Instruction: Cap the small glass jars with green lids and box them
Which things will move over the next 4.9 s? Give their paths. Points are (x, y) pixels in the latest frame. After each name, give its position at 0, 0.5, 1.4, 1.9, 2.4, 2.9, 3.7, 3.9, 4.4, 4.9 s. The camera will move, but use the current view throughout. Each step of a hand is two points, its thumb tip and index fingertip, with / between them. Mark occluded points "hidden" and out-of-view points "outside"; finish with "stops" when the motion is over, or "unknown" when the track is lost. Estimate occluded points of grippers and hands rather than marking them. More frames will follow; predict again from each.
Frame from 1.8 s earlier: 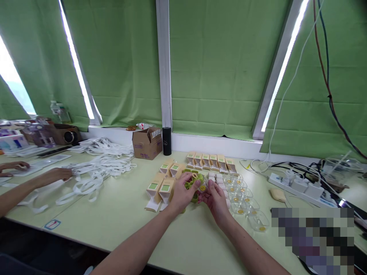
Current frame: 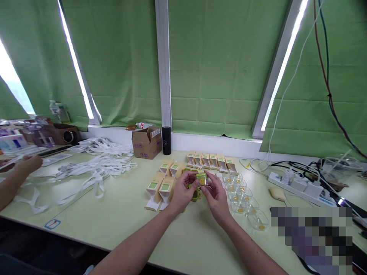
small clear glass jar: (202, 180) (208, 177) (203, 179) (202, 185) (206, 209) stops
green lid: (200, 178) (205, 176) (198, 179) (199, 184) (206, 204) stops
left hand: (200, 180)/(198, 175) (194, 175)/(196, 180) (204, 186)/(199, 170) (202, 193)/(203, 178) (210, 218)/(212, 202) (210, 218)/(214, 204) (192, 178)/(196, 177) (192, 178)/(196, 177) (187, 168)/(190, 168) (191, 164)/(191, 162)
right hand: (201, 186)/(205, 172) (214, 179)/(211, 178) (203, 188)/(209, 175) (222, 176)/(221, 179) (226, 177)/(231, 193) (220, 180)/(228, 187) (219, 180)/(223, 183) (219, 180)/(222, 182) (216, 182)/(219, 183) (215, 184)/(216, 184)

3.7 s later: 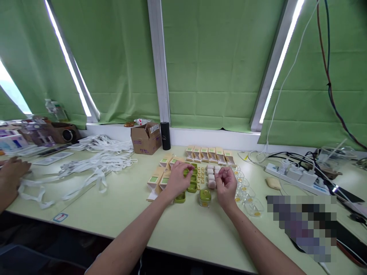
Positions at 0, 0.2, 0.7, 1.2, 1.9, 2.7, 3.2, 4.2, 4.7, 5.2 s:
small tan carton with green label: (189, 153) (189, 153) (189, 153) (189, 153) (189, 146) (213, 162) (204, 178) (187, 160) (195, 169) (199, 168)
left hand: (191, 171)/(194, 170) (190, 171)/(194, 170) (185, 162)/(188, 162) (190, 158)/(190, 156) (182, 149)/(185, 146) (191, 178)/(196, 167) (191, 174)/(198, 169) (186, 166)/(187, 158) (193, 168)/(189, 158) (196, 177)/(197, 166)
right hand: (216, 172)/(220, 175) (216, 172)/(219, 174) (213, 174)/(216, 175) (212, 176)/(213, 176) (213, 173)/(214, 173) (212, 170)/(214, 163) (208, 177)/(212, 167) (207, 178)/(209, 168) (201, 180)/(200, 167) (204, 177)/(204, 166)

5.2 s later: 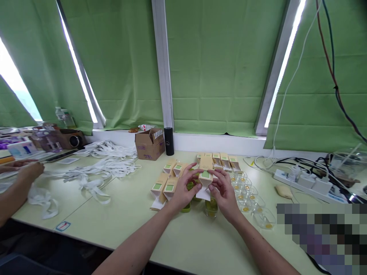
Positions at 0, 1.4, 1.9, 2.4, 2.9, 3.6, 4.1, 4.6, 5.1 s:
small tan carton with green label: (205, 175) (208, 176) (204, 176) (203, 176) (203, 176) (203, 174) (203, 168) (195, 164) (196, 174)
left hand: (202, 184)/(203, 173) (208, 198)/(204, 168) (202, 184)/(201, 171) (201, 182)/(200, 172) (201, 182)/(199, 173) (201, 180)/(199, 174) (200, 181)/(200, 169) (195, 174)/(191, 163) (199, 179)/(190, 170)
right hand: (211, 184)/(210, 172) (212, 180)/(212, 171) (211, 182)/(209, 173) (210, 185)/(207, 175) (208, 186)/(207, 175) (208, 184)/(207, 175) (207, 186)/(205, 174) (202, 198)/(196, 185) (213, 199)/(211, 194)

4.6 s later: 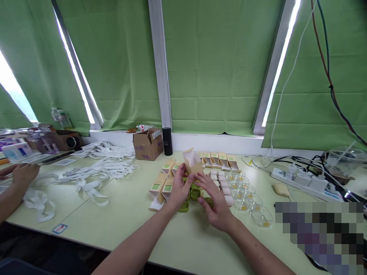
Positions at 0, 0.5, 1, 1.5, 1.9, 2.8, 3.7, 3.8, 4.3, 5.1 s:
small clear glass jar: (209, 210) (210, 211) (219, 188) (223, 175) (223, 178) (209, 187) (208, 197) (208, 198) hidden hidden
green lid: (208, 202) (209, 203) (223, 185) (227, 171) (226, 176) (214, 187) (210, 193) (209, 195) (208, 198) (208, 200)
small tan carton with green label: (193, 164) (194, 174) (200, 178) (213, 201) (212, 203) (208, 205) stops
left hand: (193, 174)/(189, 164) (197, 179)/(188, 170) (200, 184)/(194, 174) (210, 211)/(206, 194) (207, 198)/(207, 190) (207, 190)/(210, 186) (197, 195)/(206, 180) (197, 195)/(206, 180) (197, 196)/(206, 179) (200, 190)/(206, 179)
right hand: (200, 198)/(194, 185) (211, 198)/(209, 194) (224, 189)/(220, 181) (230, 176)/(228, 166) (228, 182)/(227, 170) (218, 196)/(215, 180) (216, 200)/(212, 192) (216, 202)/(212, 194) (212, 194)/(211, 198) (219, 184)/(215, 186)

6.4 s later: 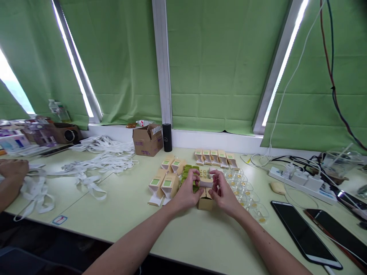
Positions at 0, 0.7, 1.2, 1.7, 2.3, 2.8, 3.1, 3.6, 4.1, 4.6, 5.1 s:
small tan carton with green label: (206, 199) (206, 200) (206, 201) (206, 201) (206, 199) (207, 198) (211, 198) (210, 199) (209, 200) (209, 200) (193, 150)
left hand: (203, 191)/(201, 176) (197, 191)/(202, 187) (202, 195)/(201, 196) (201, 197)/(200, 199) (199, 184)/(198, 191) (201, 186)/(205, 185) (199, 184)/(202, 187) (201, 187)/(197, 195) (208, 198)/(209, 184) (208, 206)/(215, 188) (192, 151)/(193, 141)
right hand: (211, 191)/(210, 175) (214, 191)/(213, 192) (213, 197)/(214, 197) (213, 199)/(214, 201) (214, 199)/(209, 187) (215, 201)/(207, 187) (224, 196)/(215, 186) (224, 190)/(216, 184) (228, 183)/(222, 179) (226, 184)/(220, 179) (225, 186)/(218, 180)

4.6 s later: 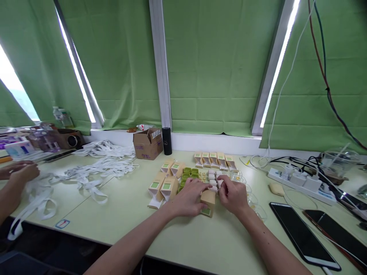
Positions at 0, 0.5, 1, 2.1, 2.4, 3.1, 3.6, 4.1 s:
small tan carton with green label: (208, 202) (191, 153) hidden (186, 157) (186, 157) stops
green lid: hidden (181, 202) (181, 202) (181, 202) (181, 202) (181, 203) (197, 189) (206, 184)
left hand: (206, 208)/(213, 190) (191, 154)/(192, 144) unknown
right hand: (224, 186)/(218, 181) (223, 188)/(216, 183) (220, 188)/(213, 184) (217, 192)/(210, 186) (216, 193)/(209, 188) (201, 204)/(201, 208) (204, 199)/(202, 183) (209, 190)/(210, 177)

